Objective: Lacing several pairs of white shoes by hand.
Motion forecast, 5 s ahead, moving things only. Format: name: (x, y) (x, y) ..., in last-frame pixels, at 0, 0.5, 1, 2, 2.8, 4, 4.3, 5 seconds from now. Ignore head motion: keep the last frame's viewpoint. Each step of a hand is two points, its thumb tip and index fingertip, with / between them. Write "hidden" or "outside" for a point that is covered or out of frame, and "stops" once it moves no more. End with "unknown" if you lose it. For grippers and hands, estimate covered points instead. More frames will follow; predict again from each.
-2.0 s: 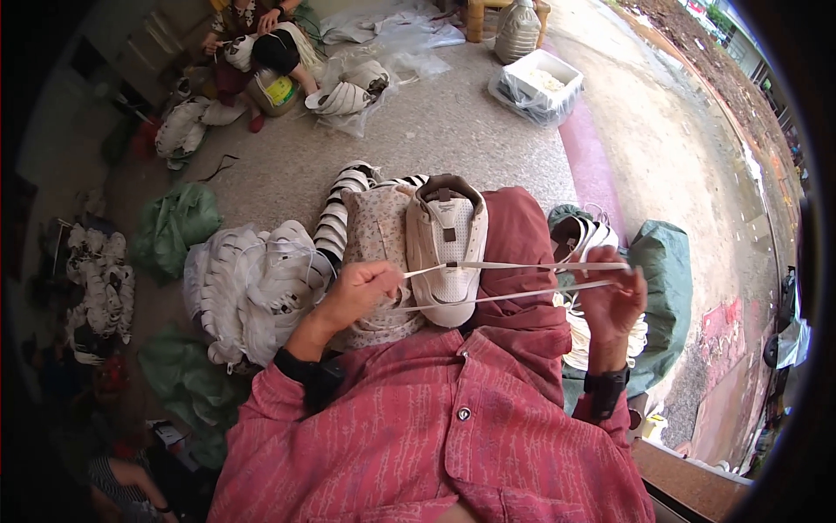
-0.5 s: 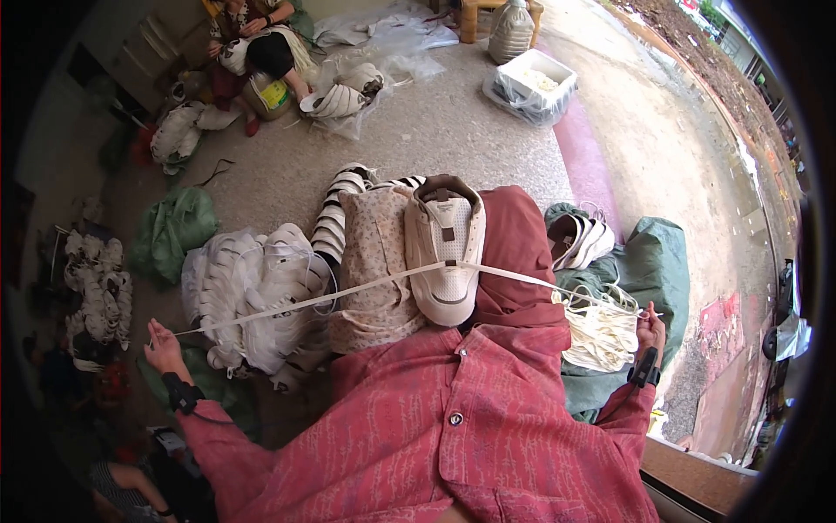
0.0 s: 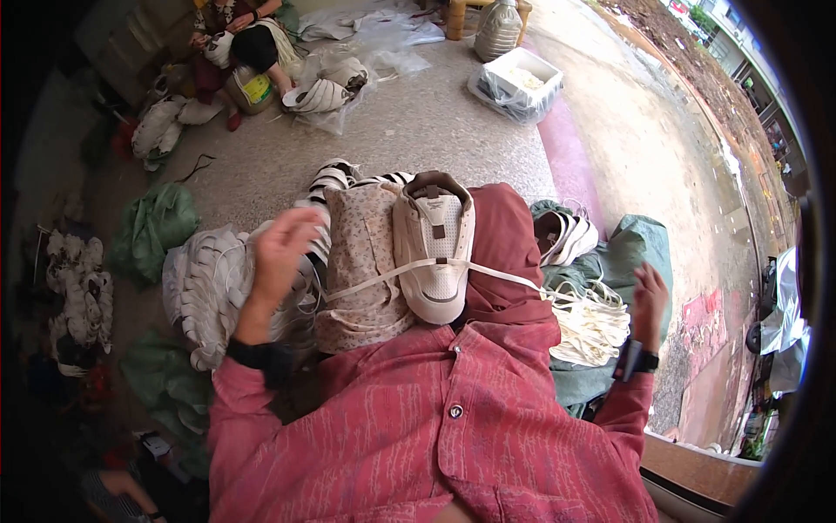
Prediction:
left hand: (309, 226)/(317, 211) (444, 251)/(446, 245) (449, 256)/(451, 252) (454, 251)/(455, 244) (405, 232)/(413, 233) (420, 265)/(407, 267) (424, 261)/(415, 256) (417, 264)/(417, 247)
right hand: (647, 272)/(643, 264) (472, 273)/(470, 270) (462, 266)/(468, 274) (467, 264)/(472, 247) (461, 268)/(460, 249) (455, 272)/(445, 263) (454, 264)/(448, 259) (442, 251)/(435, 251)

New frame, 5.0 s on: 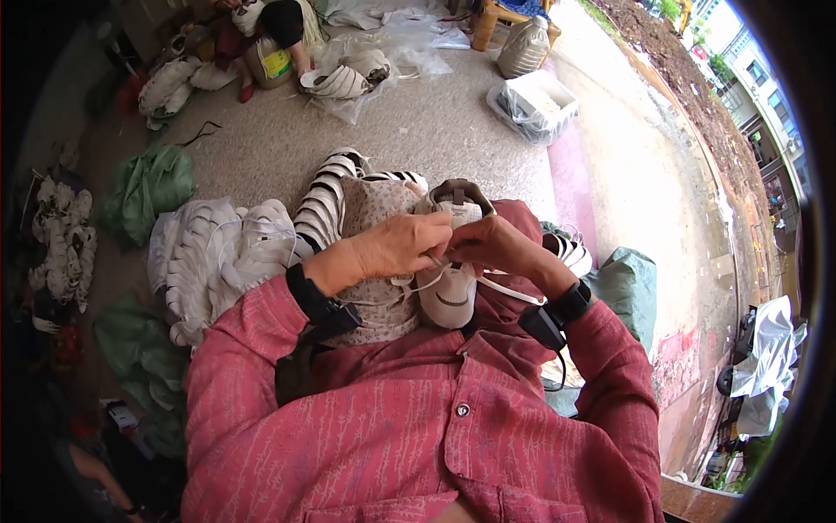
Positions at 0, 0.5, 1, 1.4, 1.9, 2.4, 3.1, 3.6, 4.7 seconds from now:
flat white shoelace: (452, 265) (447, 268) (462, 265) (458, 264) (457, 265) (478, 267) (481, 258) (483, 251) (458, 253)
left hand: (432, 267)/(436, 250) (428, 271)/(425, 259) (445, 266)/(444, 253) (453, 235)/(458, 241) (454, 241)/(454, 239) (465, 268)/(467, 257) (460, 336)/(471, 297) (459, 225)/(468, 201) (443, 268)/(443, 252)
right hand: (458, 257)/(451, 257) (447, 268)/(440, 262) (494, 233)/(492, 220) (482, 222)/(474, 221) (470, 238)/(465, 234) (472, 225)/(476, 230) unknown

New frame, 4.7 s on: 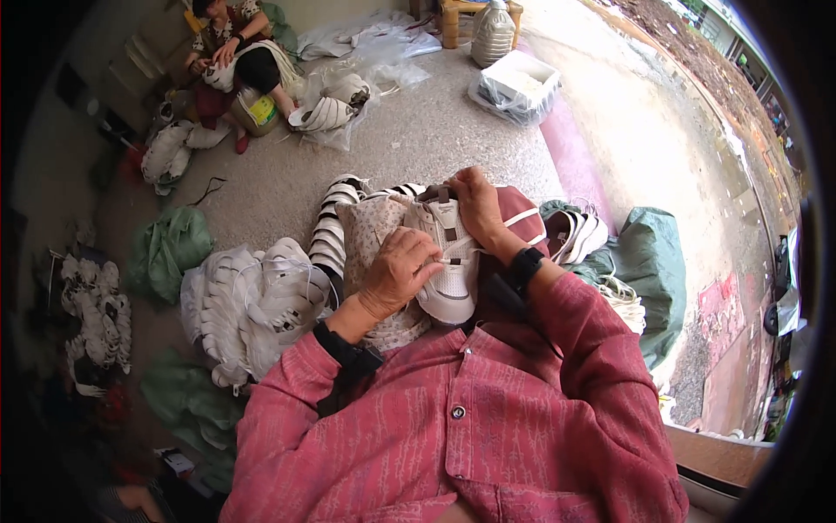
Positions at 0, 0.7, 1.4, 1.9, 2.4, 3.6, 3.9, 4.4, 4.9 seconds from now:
left hand: (440, 270)/(435, 254) (443, 265)/(439, 257) (437, 269)/(434, 258) (459, 290)/(439, 207) (463, 288)/(440, 207) (443, 298)/(446, 314) (262, 230)/(277, 238) (441, 257)/(435, 248) (450, 264)/(442, 258)
right hand: (454, 179)/(457, 179) (451, 180)/(456, 176) (448, 182)/(454, 177) (527, 65)/(519, 69) unknown

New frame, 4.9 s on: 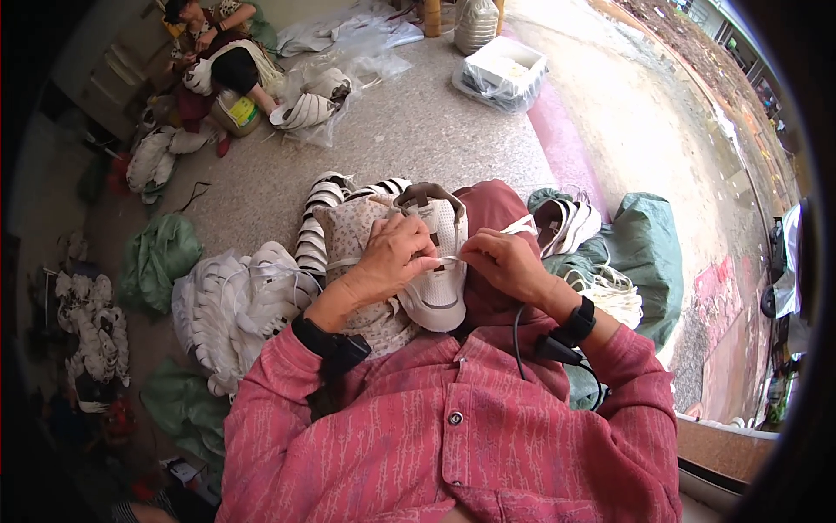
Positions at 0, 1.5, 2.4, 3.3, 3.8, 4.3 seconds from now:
left hand: (436, 266)/(428, 260) (444, 245)/(446, 241) (447, 257)/(454, 246) (455, 250)/(451, 246) (186, 168)/(183, 165) (399, 268)/(386, 260)
right hand: (473, 253)/(470, 251) (468, 255)/(465, 259) (467, 256)/(464, 228) (463, 254)/(467, 231) (453, 235)/(454, 231) (480, 259)/(479, 256)

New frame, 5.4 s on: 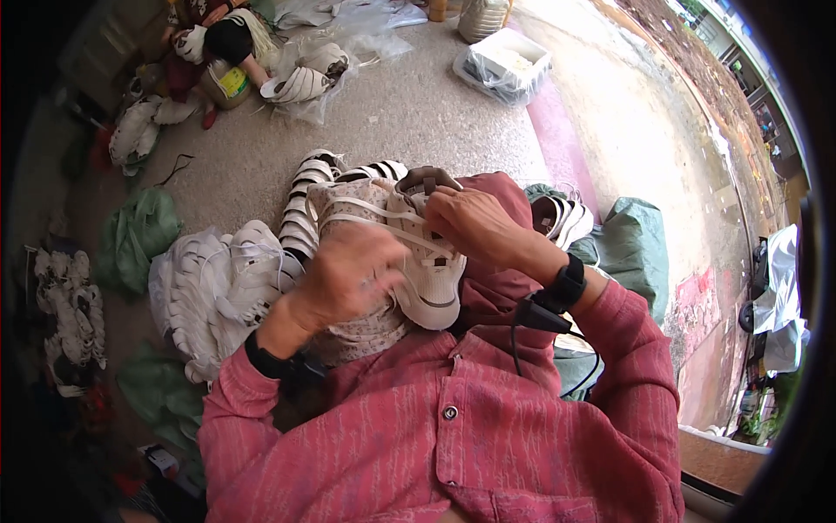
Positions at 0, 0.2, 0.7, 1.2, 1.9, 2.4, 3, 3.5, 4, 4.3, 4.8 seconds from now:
flat white shoelace: (431, 248) (431, 247) (428, 244) (433, 232) (434, 233) (446, 250) (424, 245) (423, 254) (419, 262) (420, 260) (425, 257)
left hand: (394, 277)/(394, 250) (430, 313)/(443, 287) (382, 251)/(388, 233) (397, 191)/(396, 183) (407, 222)/(394, 185) (302, 196)/(313, 209) (142, 274)/(150, 256) (394, 237)/(392, 246) (397, 245)/(396, 242) (407, 251)/(402, 253) (415, 248)/(404, 248)
right hand: (434, 226)/(435, 221) (413, 166)/(421, 164) (498, 332)/(491, 319) (558, 274)/(555, 267) (468, 207)/(462, 222) (671, 262)/(664, 279) (634, 278)/(635, 271) (447, 257)/(438, 255) (431, 257)/(426, 260) stops

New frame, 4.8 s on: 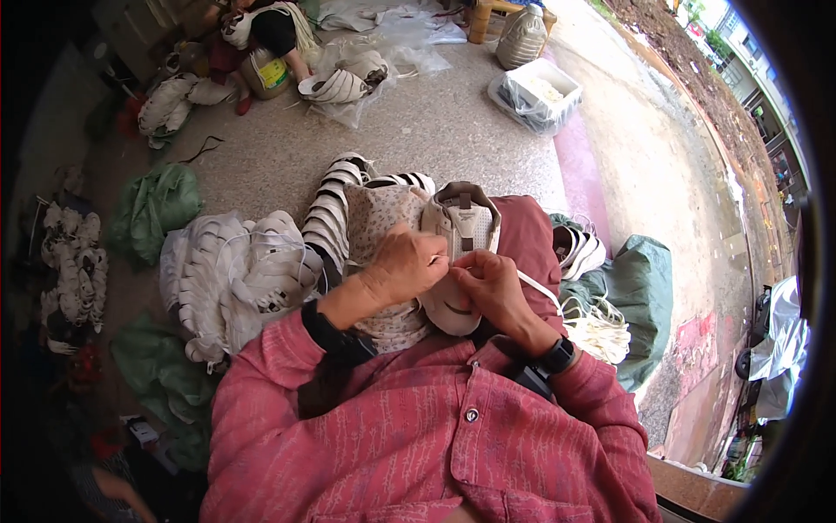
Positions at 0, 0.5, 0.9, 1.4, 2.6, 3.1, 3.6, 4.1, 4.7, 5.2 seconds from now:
flat white shoelace: (452, 265) (456, 269) (466, 268) (472, 262) (460, 253) (456, 255) (460, 256) stops
left hand: (445, 256)/(434, 255) (437, 257)/(448, 236) (449, 277)/(449, 255) (451, 269)/(448, 264) (214, 203)/(221, 201) (200, 236)/(209, 227) (183, 246)/(190, 238) (396, 239)/(390, 245) (435, 251)/(423, 258) (441, 248)/(427, 256)
right hand: (454, 272)/(453, 272) (464, 258)/(457, 249) (517, 210)/(510, 207) (612, 169)/(601, 171) (660, 257)/(659, 255) (529, 229)/(523, 233) (505, 257)/(503, 262) (501, 261)/(497, 266) (500, 257)/(498, 265) (495, 256)/(499, 257)

